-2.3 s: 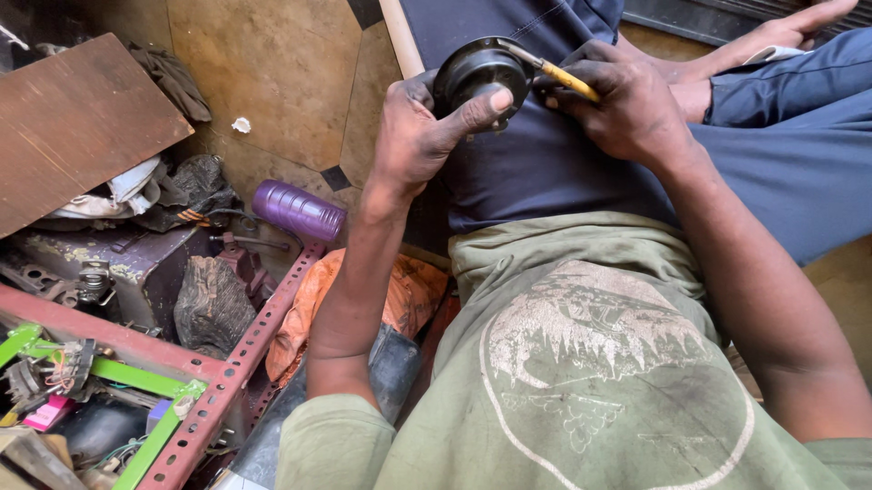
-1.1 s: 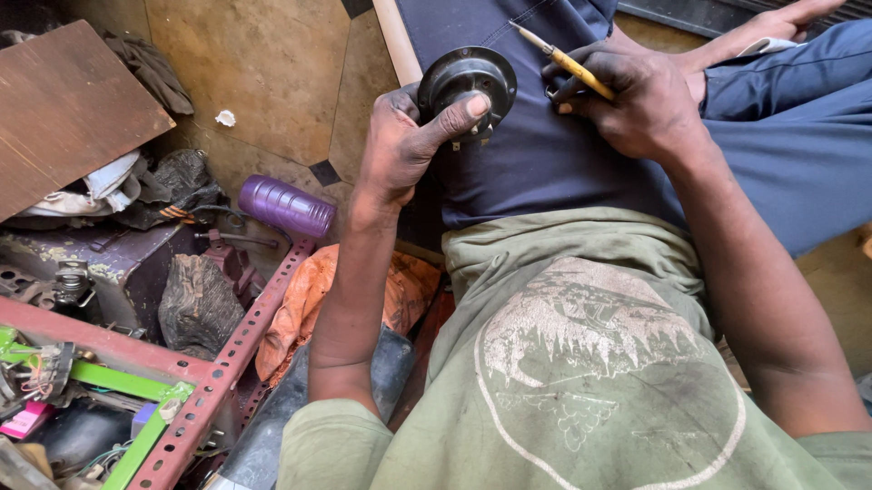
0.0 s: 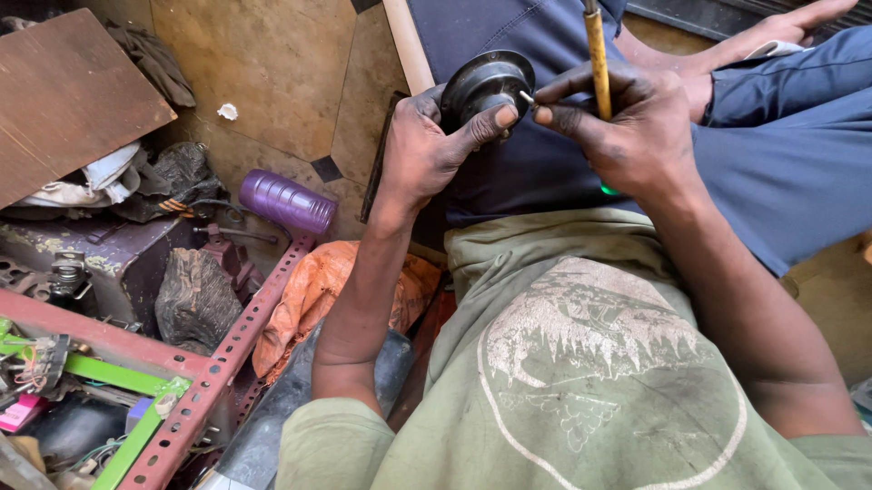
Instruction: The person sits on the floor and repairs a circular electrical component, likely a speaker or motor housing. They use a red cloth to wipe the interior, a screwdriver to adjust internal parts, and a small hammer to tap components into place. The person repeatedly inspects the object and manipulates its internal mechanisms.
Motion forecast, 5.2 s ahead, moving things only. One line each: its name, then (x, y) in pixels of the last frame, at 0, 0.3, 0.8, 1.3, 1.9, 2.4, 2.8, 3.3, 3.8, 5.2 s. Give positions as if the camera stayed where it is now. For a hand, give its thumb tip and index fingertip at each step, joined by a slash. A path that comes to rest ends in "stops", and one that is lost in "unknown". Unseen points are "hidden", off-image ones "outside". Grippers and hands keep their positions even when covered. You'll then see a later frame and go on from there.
round black metal housing: (486, 93) (485, 92) (481, 94) (494, 166) (520, 184) (520, 181) (517, 179) (512, 175) (514, 176) (518, 185)
yellow screwdriver with green handle: (601, 84) (585, 79) (585, 71) (637, 181) (630, 255) (629, 249) (626, 246) (625, 242) (635, 236) (643, 244)
small silver screw: (526, 97) (517, 93) (514, 91) (530, 132) (546, 177) (547, 173) (544, 173) (540, 170) (539, 168) hidden
left hand: (508, 115)/(501, 104) (509, 118)/(498, 106) (507, 113)/(495, 117) (531, 179)/(506, 164) (552, 195)/(511, 167) (553, 195)/(513, 166) (551, 192)/(510, 165) (549, 192)/(504, 164) (549, 190)/(503, 162) (553, 196)/(508, 166)
right hand: (544, 109)/(545, 89) (528, 100)/(530, 80) (526, 92)/(535, 66) (654, 251)/(687, 189) (676, 308)/(681, 275) (674, 307)/(677, 268) (673, 305)/(669, 264) (669, 300)/(689, 269) (685, 277)/(691, 264) (688, 282)/(700, 276)

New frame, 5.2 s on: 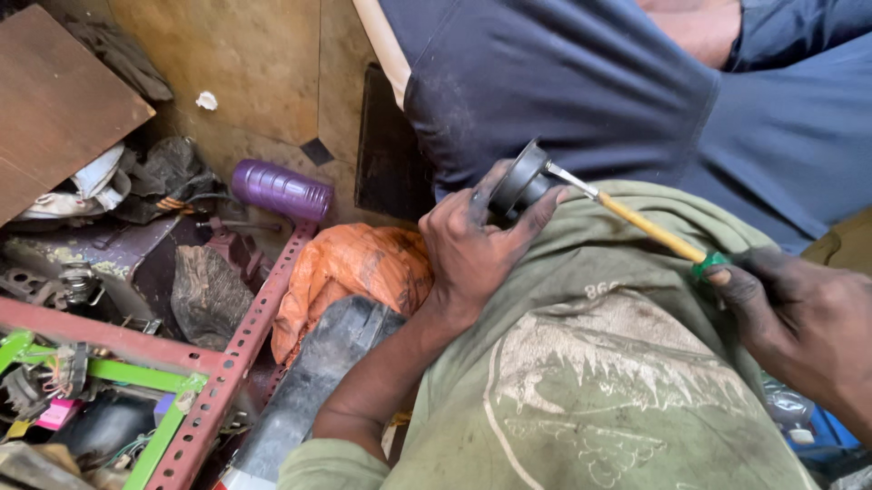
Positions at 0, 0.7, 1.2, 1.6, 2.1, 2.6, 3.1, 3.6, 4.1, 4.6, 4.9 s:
round black metal housing: (520, 180) (521, 181) (525, 181) (517, 180) (561, 187) (576, 188) (559, 163) (530, 150) (528, 143) (522, 138) (531, 136)
yellow screwdriver with green handle: (659, 234) (656, 235) (662, 234) (657, 236) (728, 229) (737, 239) (704, 218) (672, 201) (678, 191) (667, 187) (674, 182)
left hand: (559, 193)/(510, 158) (558, 198)/(511, 164) (564, 204)/(514, 165) (558, 202)/(508, 164) (583, 225)/(541, 163) (555, 212)/(569, 167) (591, 190)/(542, 131) (567, 168)/(518, 119) (566, 167)/(517, 117) (559, 155)/(511, 112) (569, 158)/(518, 110)
right hand: (708, 277)/(721, 268) (712, 293)/(715, 282) (713, 282)/(717, 275) (717, 280)/(712, 280) (746, 286)/(752, 255) (750, 285)/(730, 271) (743, 260)/(726, 242) (708, 256)/(720, 225) (720, 249)/(741, 221) (716, 230)/(728, 225) (713, 244)/(727, 223)

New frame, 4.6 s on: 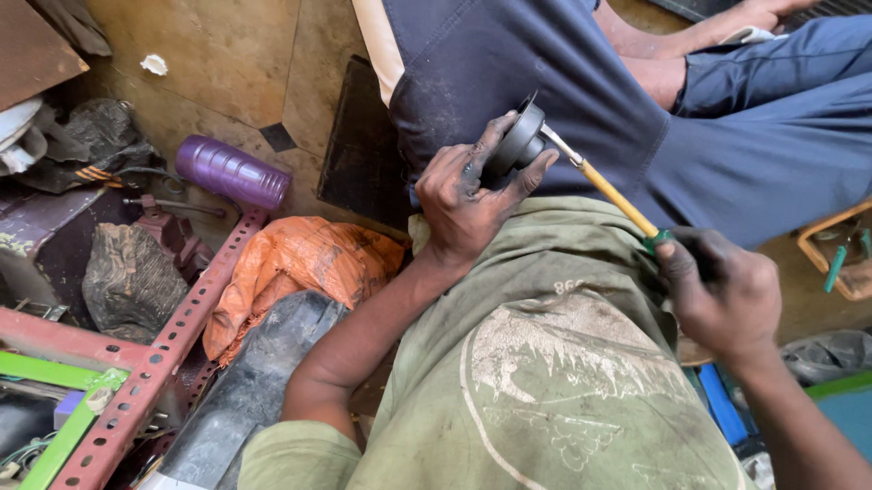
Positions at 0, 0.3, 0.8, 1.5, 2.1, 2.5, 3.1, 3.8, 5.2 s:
round black metal housing: (515, 140) (524, 139) (546, 171) (555, 183) (573, 170) (588, 160) (564, 177) (545, 166) (577, 183)
yellow screwdriver with green handle: (625, 206) (631, 202) (658, 137) (674, 60) (602, 72) (631, 74) (648, 98) (634, 276) (672, 148)
left hand: (547, 161)/(509, 113) (555, 165)/(516, 112) (537, 197)/(552, 153) (545, 201)/(575, 171) (548, 191)/(534, 132) (566, 200)/(557, 118) (575, 203)/(569, 124) (567, 196)/(537, 139) (563, 175)/(571, 133)
right hand: (664, 247)/(671, 245) (659, 260)/(671, 243) (636, 189)/(657, 177) (641, 130)/(653, 122) (591, 156)/(585, 143) (610, 146)/(595, 137) (593, 183)/(612, 154) (658, 335)/(676, 292) (650, 212)/(687, 193)

